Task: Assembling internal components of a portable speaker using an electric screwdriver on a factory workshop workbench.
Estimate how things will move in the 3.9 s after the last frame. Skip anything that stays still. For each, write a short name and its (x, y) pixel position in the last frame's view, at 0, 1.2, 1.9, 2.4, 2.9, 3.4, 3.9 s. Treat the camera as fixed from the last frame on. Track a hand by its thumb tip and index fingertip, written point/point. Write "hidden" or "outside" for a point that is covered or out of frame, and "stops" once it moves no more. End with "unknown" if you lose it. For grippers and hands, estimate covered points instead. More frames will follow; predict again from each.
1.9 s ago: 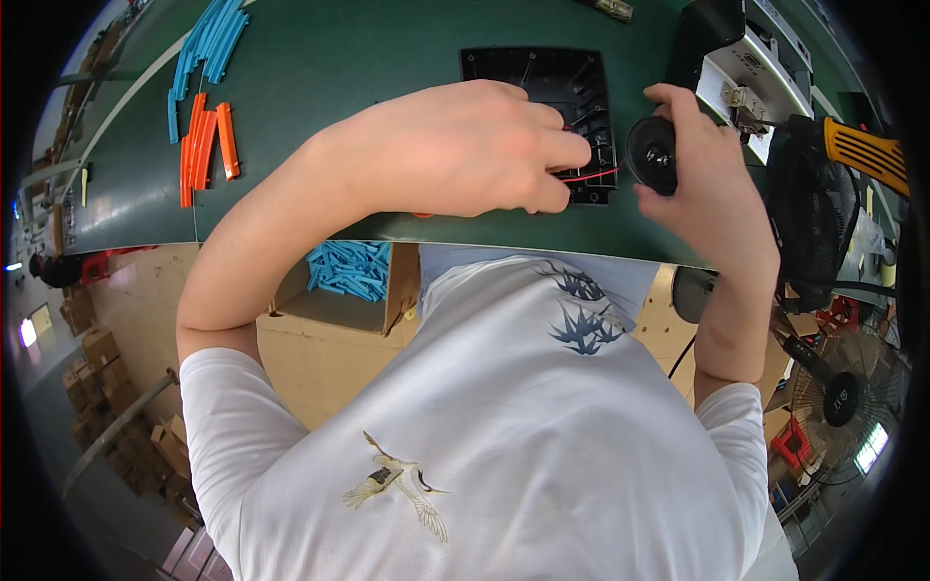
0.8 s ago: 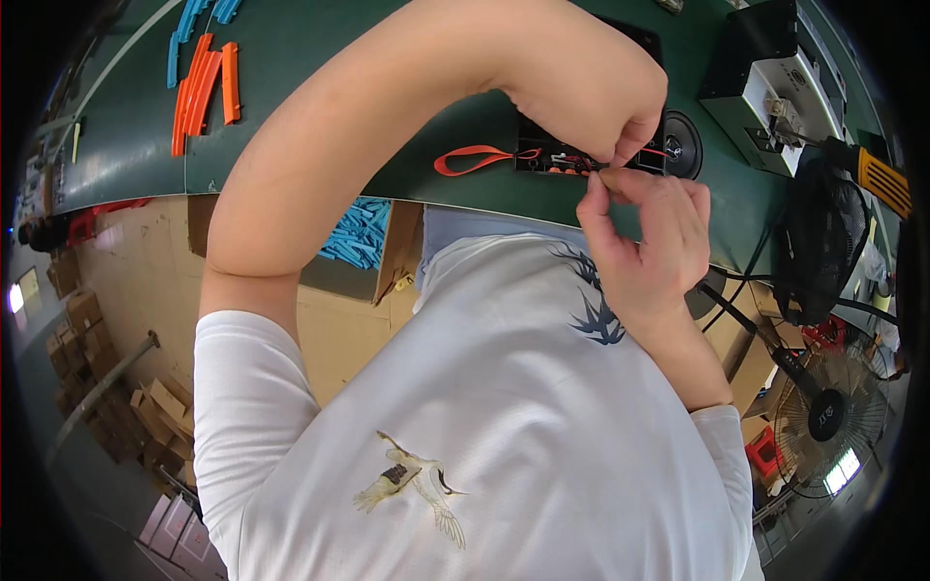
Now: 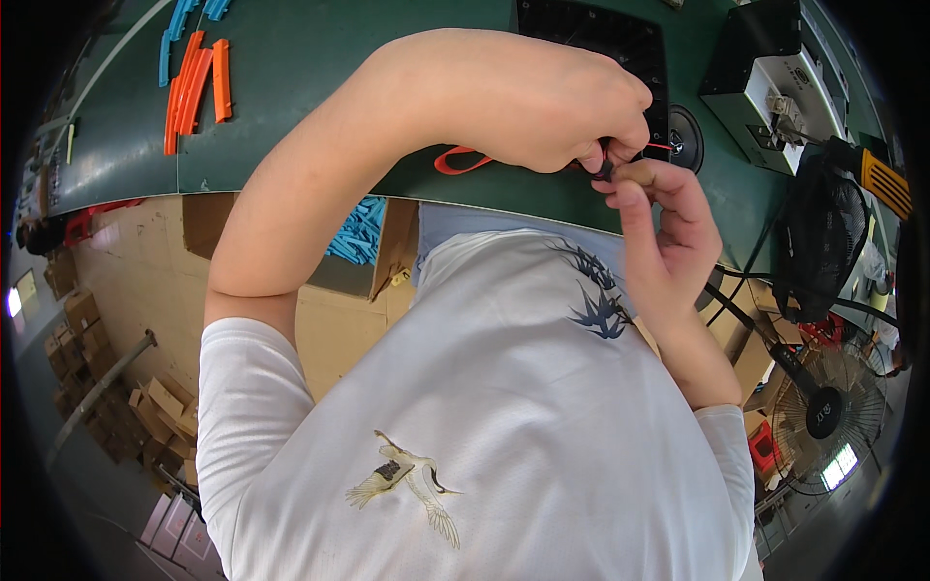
black plastic speaker housing: (603, 73) (587, 71) (572, 73) (570, 76) stops
left hand: (586, 153)/(591, 145) (586, 161)/(582, 152) (578, 163)/(612, 146) (575, 153)/(610, 140) (599, 156)/(620, 154) (567, 167)/(589, 131) (575, 158)/(592, 140)
right hand: (611, 189)/(627, 175) (619, 179)/(621, 170) (608, 162)/(612, 158) (609, 168)/(598, 164) (603, 158)/(598, 157) (598, 162)/(586, 163) (607, 160)/(596, 161)

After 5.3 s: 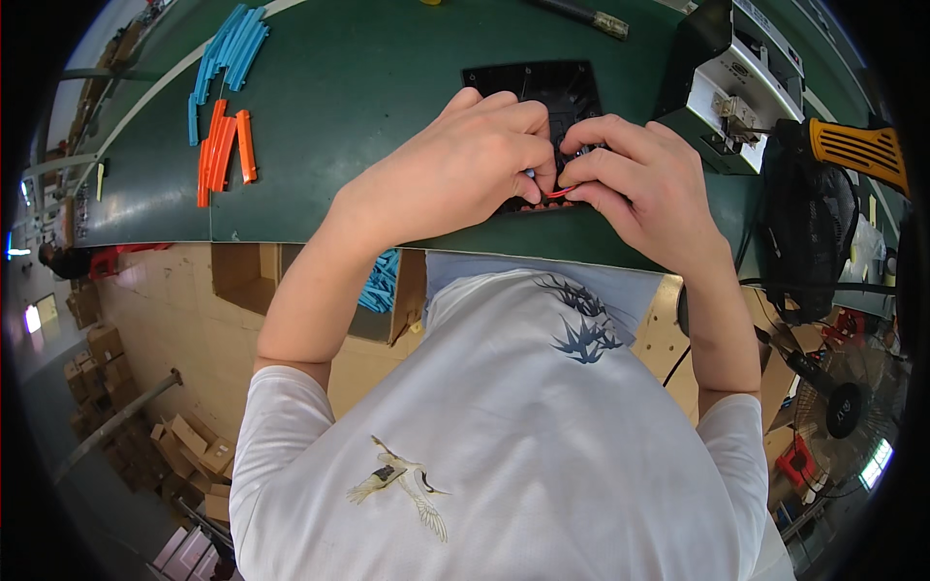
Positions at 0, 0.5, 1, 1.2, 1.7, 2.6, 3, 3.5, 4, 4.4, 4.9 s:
black plastic speaker housing: (538, 128) (532, 138) (534, 119) (537, 129) (538, 136) (538, 136) (538, 136) (537, 136) (555, 142) stops
left hand: (526, 190)/(533, 182) (509, 192)/(517, 181) (520, 187)/(531, 91) (512, 197)/(531, 111) (410, 82)/(372, 34) (406, 89)/(390, 64) (425, 94)/(391, 58) (529, 223)/(513, 75) (556, 131)/(560, 119) (534, 192)/(553, 175) (534, 152)/(527, 154)
right hand: (580, 188)/(588, 182) (582, 200)/(589, 189) (556, 192)/(561, 125) (547, 199)/(535, 136) unknown

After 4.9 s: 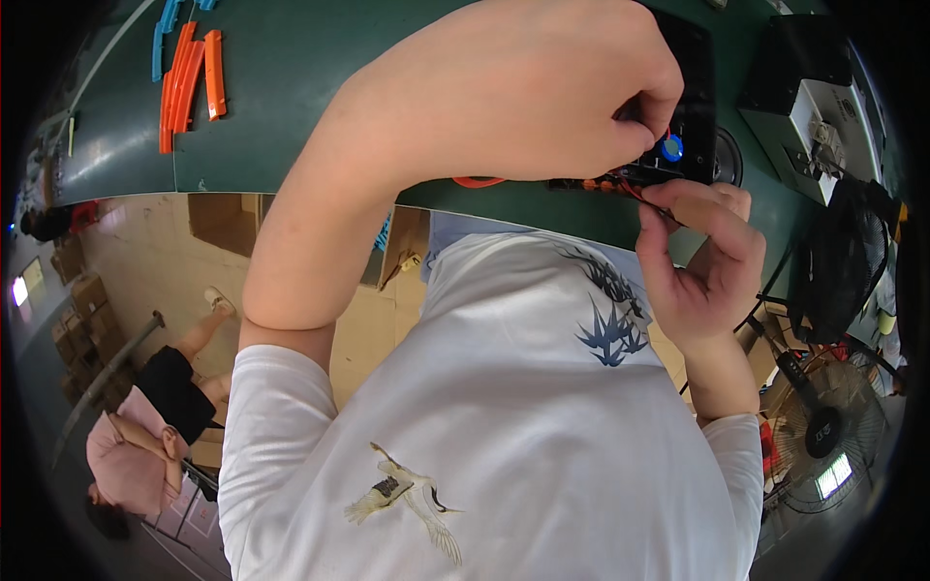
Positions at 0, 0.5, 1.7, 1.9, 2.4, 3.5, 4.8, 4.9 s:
black plastic speaker housing: (661, 105) (658, 96) (666, 106) (667, 108) (664, 108) (660, 110) (639, 131) (637, 132)
left hand: (644, 124)/(629, 122) (599, 135)/(623, 98) (561, 134)/(599, 67) (555, 130)/(596, 61) (530, 115)/(578, 37) (478, 74)/outside (534, 167)/(620, 32) (544, 174)/(632, 36)
right hand: (638, 215)/(666, 209) (638, 215)/(639, 186) (642, 227)/(647, 200) (625, 226)/(637, 191) (626, 219)/(638, 186) (632, 214)/(648, 189) (648, 218)/(668, 211) (646, 219)/(667, 210)

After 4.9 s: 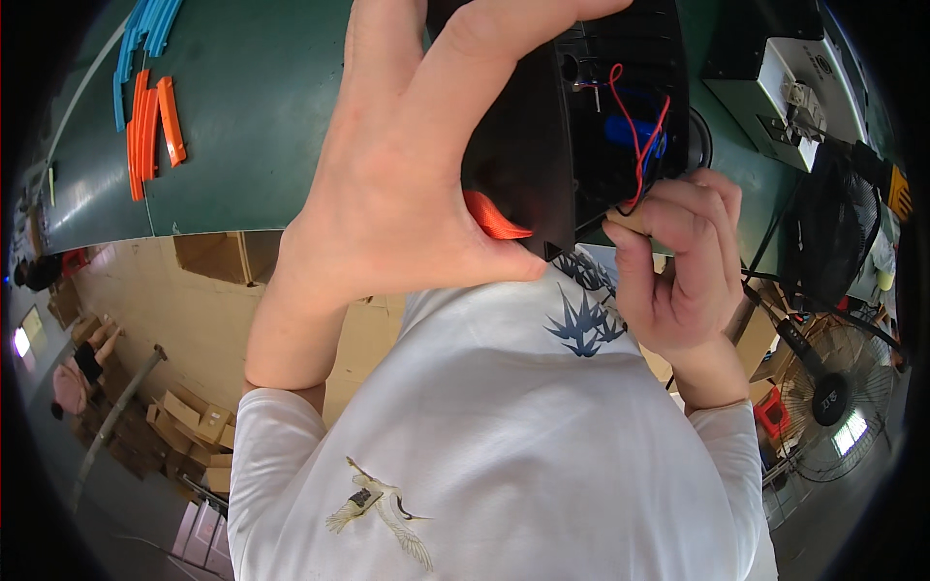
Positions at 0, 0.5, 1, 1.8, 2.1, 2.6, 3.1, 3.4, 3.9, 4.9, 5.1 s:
black plastic speaker housing: (581, 123) (586, 126) (584, 134) (600, 145) (595, 141) (588, 132) (587, 129) (590, 129) (594, 108) (508, 41) (510, 31)
round speaker driver: (699, 142) (699, 142) (699, 142) (699, 142) (699, 142) (699, 142) (699, 142) (699, 142) (711, 146) (743, 158) (750, 242)
left hand: (489, 181)/(551, 20) (527, 224)/(577, 15) (576, 250)/outside (567, 264)/(593, 0) (556, 262)/outside (562, 273)/(581, 1) (577, 256)/outside (546, 275)/(573, 14) (534, 226)/(552, 134) (453, 200)/outside (529, 351)/outside
right hand: (602, 215)/(621, 206) (612, 218)/(629, 213) (614, 234)/(633, 221) (597, 255)/(627, 237) (600, 254)/(628, 240) (593, 250)/(622, 222) (590, 243)/(613, 220) (595, 238)/(621, 223) (584, 269)/(606, 250) (695, 183)/(814, 118) (668, 254)/(853, 230)

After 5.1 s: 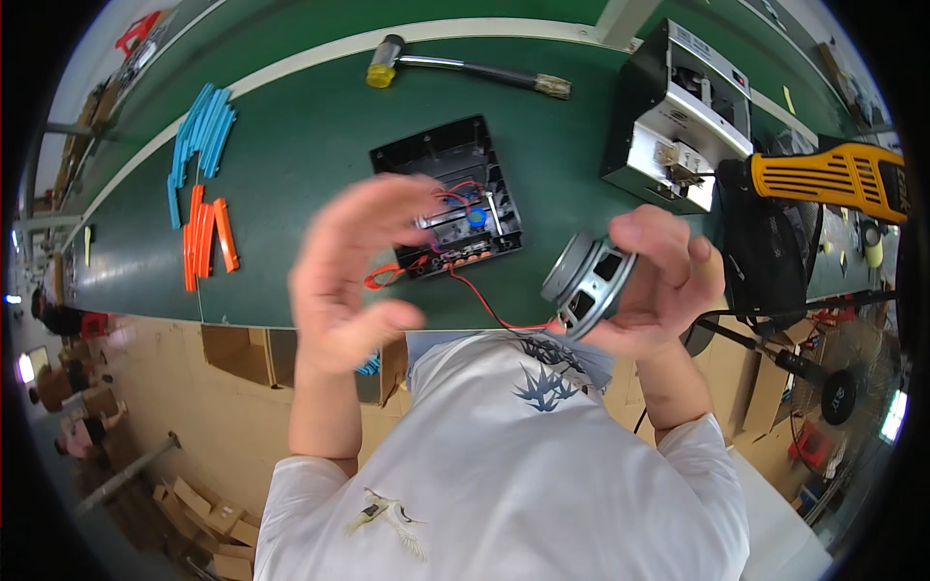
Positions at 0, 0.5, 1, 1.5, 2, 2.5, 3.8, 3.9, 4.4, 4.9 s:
round speaker driver: (590, 285) (541, 277) (543, 281) (585, 229) (599, 240) (536, 305) (555, 267) (556, 268) (569, 253) (565, 258)
left hand: (436, 353)/(392, 170) (547, 318)/(524, 203) (553, 338)/(508, 181) (430, 235)/(365, 131) (430, 270)/(415, 247) (464, 317)/(454, 303) (456, 250)/(447, 236) (462, 250)/(454, 239) (291, 215)/(262, 188) (243, 225)/(190, 209)
right hand: (550, 311)/(666, 239) (520, 335)/(611, 220) (529, 346)/(588, 213) (557, 271)/(622, 183) (597, 268)/(634, 190) (540, 336)/(552, 271) (580, 296)/(556, 226) (583, 296)/(558, 225) (586, 275)/(582, 196) (604, 233)/(613, 203)

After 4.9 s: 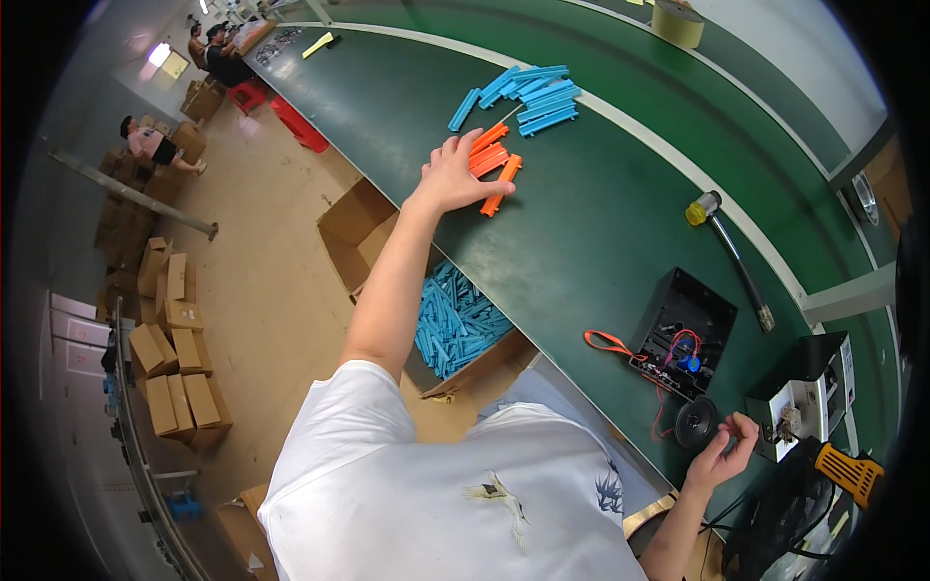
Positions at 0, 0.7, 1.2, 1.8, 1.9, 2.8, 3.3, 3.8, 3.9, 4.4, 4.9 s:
blue plastic strip: (464, 109) (464, 109) (481, 80) (525, 76) (529, 74) (479, 85) stops
left hand: (512, 193)/(476, 131) (508, 143)/(498, 124) (467, 86)/(473, 77) (530, 92)/(515, 80) (538, 87)/(526, 69) (522, 179)/(530, 145) (518, 190)/(518, 157) (417, 186)/(424, 166) (421, 181)/(427, 162) (527, 183)/(525, 142) (576, 109)/(574, 89)

